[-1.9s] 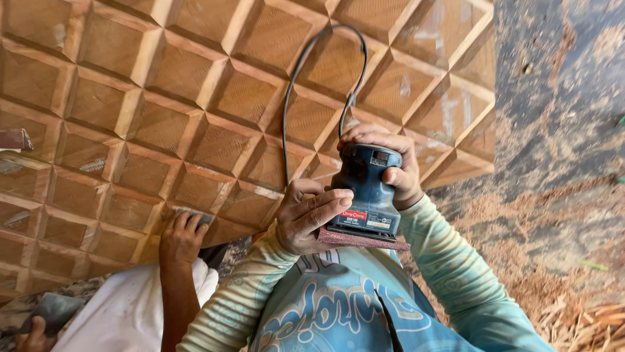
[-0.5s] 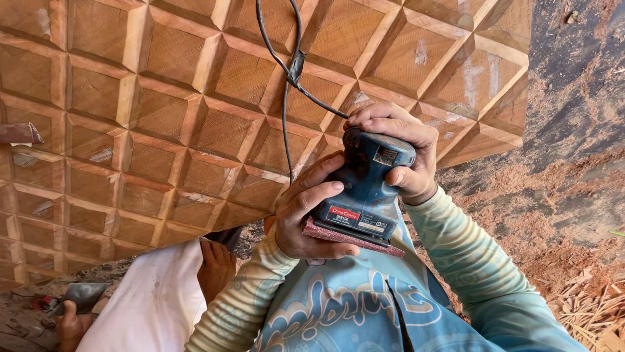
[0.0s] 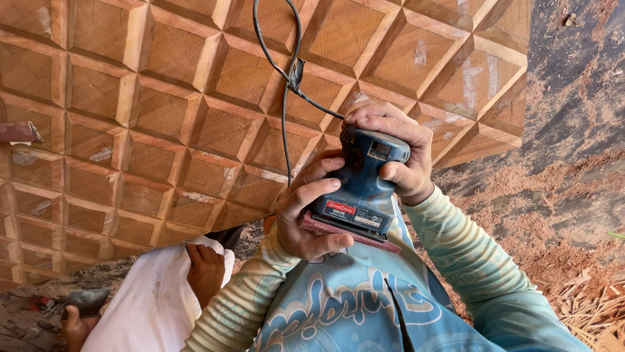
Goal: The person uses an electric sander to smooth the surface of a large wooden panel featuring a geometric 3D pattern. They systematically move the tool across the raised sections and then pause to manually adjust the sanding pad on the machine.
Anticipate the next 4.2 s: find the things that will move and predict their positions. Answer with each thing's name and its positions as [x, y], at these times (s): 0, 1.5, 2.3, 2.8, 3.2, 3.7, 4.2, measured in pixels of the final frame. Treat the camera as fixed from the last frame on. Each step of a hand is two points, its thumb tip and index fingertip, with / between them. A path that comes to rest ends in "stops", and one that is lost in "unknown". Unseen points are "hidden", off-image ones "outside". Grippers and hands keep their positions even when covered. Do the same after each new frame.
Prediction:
blue electric palm sander: [359, 188] [359, 178] [340, 169] [349, 169] [348, 169] [343, 186] [336, 199]
left hand: [352, 245]/[336, 183] [337, 245]/[310, 150] [299, 185]/[305, 139] [298, 199]/[307, 140] [299, 200]/[310, 142] [330, 229]/[318, 159] [289, 211]/[291, 151]
right hand: [385, 174]/[359, 124] [373, 166]/[397, 115] [334, 139]/[357, 95] [344, 133]/[362, 102] [345, 130]/[357, 105] [363, 147]/[348, 142] [373, 179]/[355, 145]

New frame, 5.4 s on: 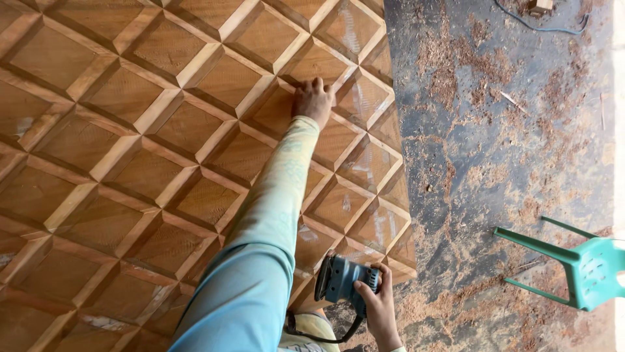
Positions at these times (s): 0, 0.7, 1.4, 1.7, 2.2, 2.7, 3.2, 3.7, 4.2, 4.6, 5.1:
blue electric palm sander: [346, 281] [333, 262] [340, 235] [348, 221] [344, 221] [346, 216] [385, 178] outside outside outside outside
black power cord: [317, 338] [317, 338] outside outside outside outside [260, 319] [372, 174] [268, 47] [303, 40] [312, 41]
left hand: [333, 99]/[331, 87] [272, 294]/[272, 274] [285, 331]/[290, 313] [287, 324]/[288, 312] [288, 318]/[290, 310] [291, 315]/[291, 305] [274, 292]/[272, 291] [311, 299]/[311, 289] [270, 178]/[268, 185] [289, 193]/[285, 191] [289, 188]/[285, 186]
right hand: [358, 284]/[372, 266] [347, 264]/[362, 241] [354, 241]/[369, 222] [363, 227]/[382, 213] [357, 227]/[379, 212] [357, 221]/[386, 207] [399, 186]/[422, 160] outside outside outside outside

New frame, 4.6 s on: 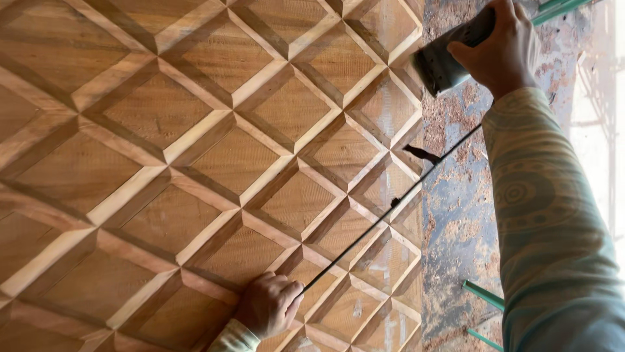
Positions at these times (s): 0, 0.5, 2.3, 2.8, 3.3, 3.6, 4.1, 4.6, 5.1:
blue electric palm sander: [454, 57] [473, 89] hidden [446, 36] [412, 92] [420, 86] [426, 83] [422, 93] [409, 104]
black power cord: [394, 203] [411, 219] [427, 166] [422, 174] [414, 222] [409, 217] [405, 216] [403, 219] [403, 225]
left hand: [303, 293]/[298, 291] [302, 286]/[298, 286] [316, 282]/[320, 268] [319, 282]/[324, 267] [326, 287]/[329, 276] stops
right hand: [464, 45]/[488, 14] [479, 84]/[504, 56] unknown

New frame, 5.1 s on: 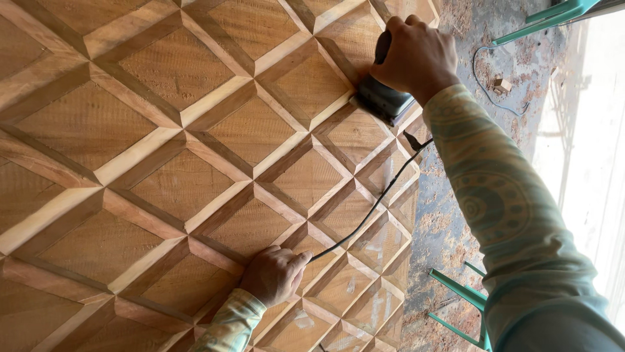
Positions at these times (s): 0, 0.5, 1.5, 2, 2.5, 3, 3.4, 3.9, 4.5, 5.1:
blue electric palm sander: [385, 86] [394, 80] [374, 83] [395, 65] [379, 85] [377, 80] [424, 49] [408, 61] [406, 60] [383, 77]
right hand: [376, 66]/[390, 34] [383, 61]/[401, 28] [366, 62]/[379, 39] [381, 42]/[392, 5] [368, 63]/[380, 37] [369, 57]/[383, 28] [429, 32]/[443, 4] [408, 49]/[429, 13] [403, 43]/[426, 7] [385, 56]/[404, 23]

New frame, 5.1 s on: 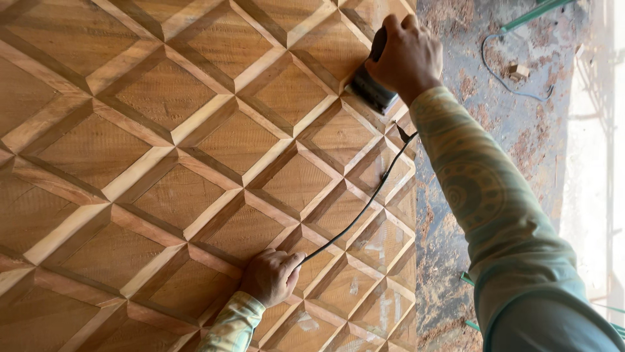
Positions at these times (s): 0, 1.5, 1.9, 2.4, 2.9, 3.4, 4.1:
blue electric palm sander: [374, 80] [318, 131] [311, 138] [365, 112] [330, 113] [355, 147] outside
black power cord: [371, 199] [351, 237] [348, 236] [366, 226] [334, 241] [330, 245] [341, 326]
left hand: [299, 265]/[302, 255] [297, 268]/[302, 258] [298, 266]/[301, 256] [296, 263]/[299, 256] [296, 264]/[297, 259] [292, 262]/[292, 256] [250, 336]/[252, 329]
right hand: [373, 60]/[390, 26] [313, 112]/[325, 84] [305, 121]/[318, 92] [369, 116]/[397, 85] [336, 124]/[367, 102] [367, 159]/[395, 145] outside

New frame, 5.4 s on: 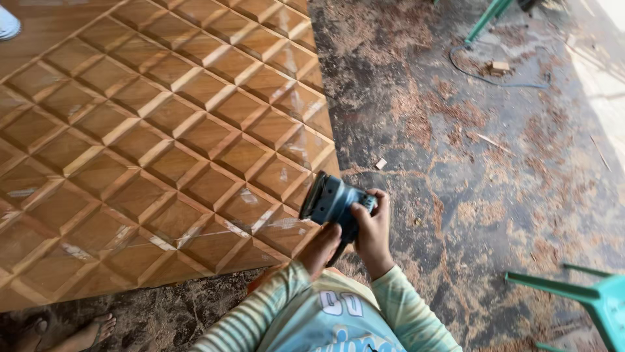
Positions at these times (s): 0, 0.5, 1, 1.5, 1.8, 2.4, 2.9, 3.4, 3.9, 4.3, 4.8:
blue electric palm sander: [337, 204] [306, 196] [321, 200] [322, 201] [323, 191] [322, 190] [320, 192] [320, 192] [320, 190] [327, 189] [336, 196]
black power cord: [332, 260] hidden hidden hidden hidden hidden hidden hidden [320, 249] [320, 249] hidden
left hand: [335, 227]/[343, 220] [325, 218]/[322, 204] [345, 220]/[331, 205] [337, 219]/[314, 205] [341, 218]/[319, 203] [337, 217]/[319, 204] [336, 219]/[321, 207] [328, 220]/[323, 210] [283, 198]/[290, 196] [319, 197]/[302, 185] [330, 205]/[307, 191]
right hand: [355, 206]/[366, 193] [325, 209]/[339, 191] [351, 205]/[346, 189] [332, 222]/[327, 188] [330, 212]/[326, 186] [332, 210]/[323, 190] [333, 208]/[322, 185] [334, 208]/[323, 184] [336, 208]/[323, 182] [339, 193]/[329, 177] [345, 192]/[339, 173]

